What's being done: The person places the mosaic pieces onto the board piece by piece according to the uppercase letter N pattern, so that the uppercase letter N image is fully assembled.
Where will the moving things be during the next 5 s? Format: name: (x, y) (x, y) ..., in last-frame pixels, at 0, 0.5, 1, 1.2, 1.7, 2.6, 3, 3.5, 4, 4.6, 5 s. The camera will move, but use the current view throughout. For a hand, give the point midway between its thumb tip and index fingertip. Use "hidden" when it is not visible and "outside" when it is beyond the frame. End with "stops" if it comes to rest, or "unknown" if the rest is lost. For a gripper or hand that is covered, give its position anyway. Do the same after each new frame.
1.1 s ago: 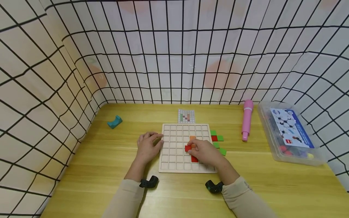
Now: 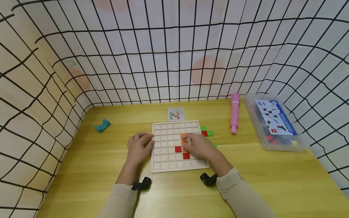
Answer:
red square tile: (204, 133) (204, 133) (205, 134) (206, 135) (206, 135) (207, 135) (207, 134) (198, 134) (185, 141) (174, 143) (171, 143)
right hand: (186, 142) (204, 133) (207, 133) (208, 134) (209, 135) (210, 135) (210, 134) (201, 134) (188, 141) (176, 142) (174, 142)

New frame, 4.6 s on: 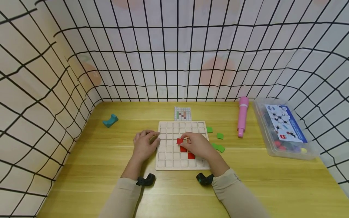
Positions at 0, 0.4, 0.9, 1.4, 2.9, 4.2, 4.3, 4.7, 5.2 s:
green square tile: (215, 147) (215, 147) (215, 147) hidden (214, 145) (214, 142) (214, 141) (203, 139) (189, 139)
right hand: (182, 142) (179, 142) (179, 141) (190, 139) (216, 146) (218, 142) (217, 141) (207, 139) (191, 139)

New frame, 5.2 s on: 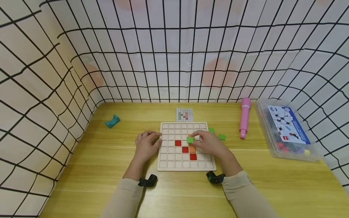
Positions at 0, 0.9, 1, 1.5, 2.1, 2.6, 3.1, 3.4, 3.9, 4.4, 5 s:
green square tile: (190, 140) (172, 137) stops
green square tile: hidden (225, 150) (225, 150) (225, 150) (225, 150) (225, 150) (225, 150) (225, 150) (224, 150) (224, 149) (215, 145)
right hand: (193, 140) (176, 136) (175, 136) (177, 135) (196, 139) (216, 146) (226, 149) (226, 148) (226, 149) (226, 149) (217, 145)

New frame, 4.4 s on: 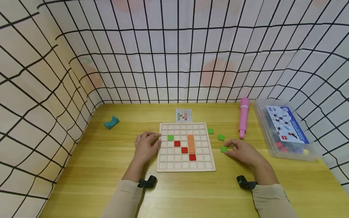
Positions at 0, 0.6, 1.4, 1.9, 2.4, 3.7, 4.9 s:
green square tile: (224, 149) (214, 145) (186, 144) (172, 144) stops
right hand: (226, 149) (216, 145) (187, 145) (175, 144) (173, 144) (193, 137) (224, 136)

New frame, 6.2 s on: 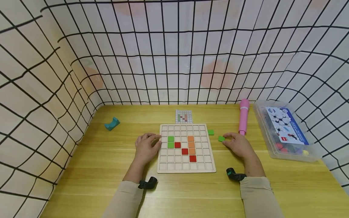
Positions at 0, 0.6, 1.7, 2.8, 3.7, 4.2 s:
green square tile: (221, 139) (218, 137) (193, 143) (171, 151) stops
right hand: (225, 139) (221, 136) (196, 143) (174, 151) (185, 141) (204, 131)

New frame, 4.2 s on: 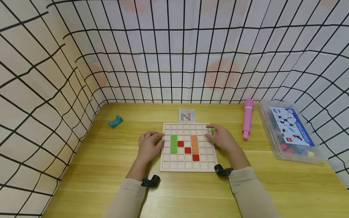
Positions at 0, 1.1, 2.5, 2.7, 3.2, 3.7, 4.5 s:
green square tile: (213, 131) (214, 131) (212, 132) (209, 133) (199, 140) (191, 148) (175, 157)
right hand: (207, 130) (216, 131) (214, 131) (211, 133) (202, 140) (193, 150) (178, 157)

